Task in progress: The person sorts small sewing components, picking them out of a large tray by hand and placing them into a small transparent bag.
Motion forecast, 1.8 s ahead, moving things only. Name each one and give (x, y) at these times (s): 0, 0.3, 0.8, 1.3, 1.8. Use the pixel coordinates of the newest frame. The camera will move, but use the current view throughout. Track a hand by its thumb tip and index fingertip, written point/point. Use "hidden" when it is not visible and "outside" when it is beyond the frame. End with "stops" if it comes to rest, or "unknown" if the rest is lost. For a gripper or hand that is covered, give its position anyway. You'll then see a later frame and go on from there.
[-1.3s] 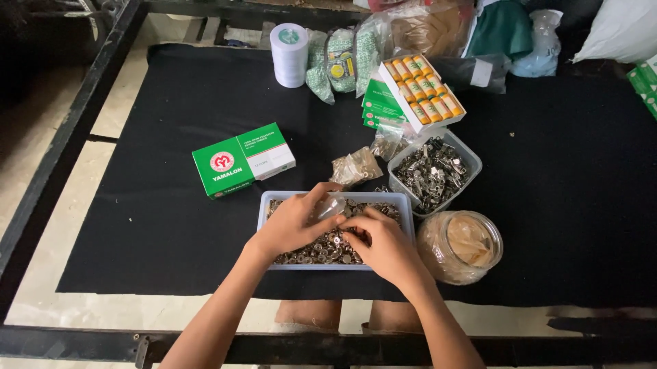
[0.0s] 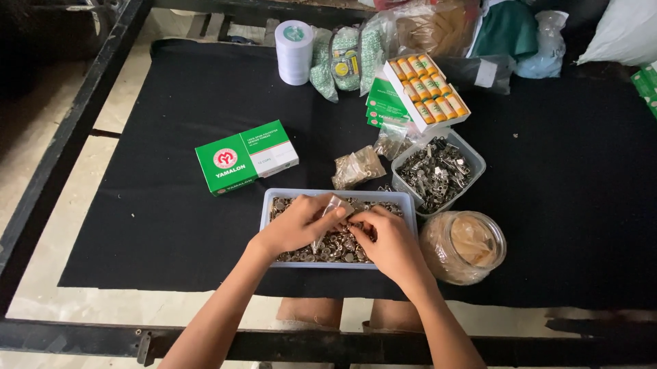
left hand: (342, 212)/(338, 222) (347, 216)/(347, 210) (347, 233)/(349, 208) (350, 238)/(347, 218) (350, 234)/(352, 208)
right hand: (355, 228)/(350, 222) (358, 222)/(353, 218) (367, 214)/(361, 212) (360, 218)/(358, 216) (358, 221)/(353, 219)

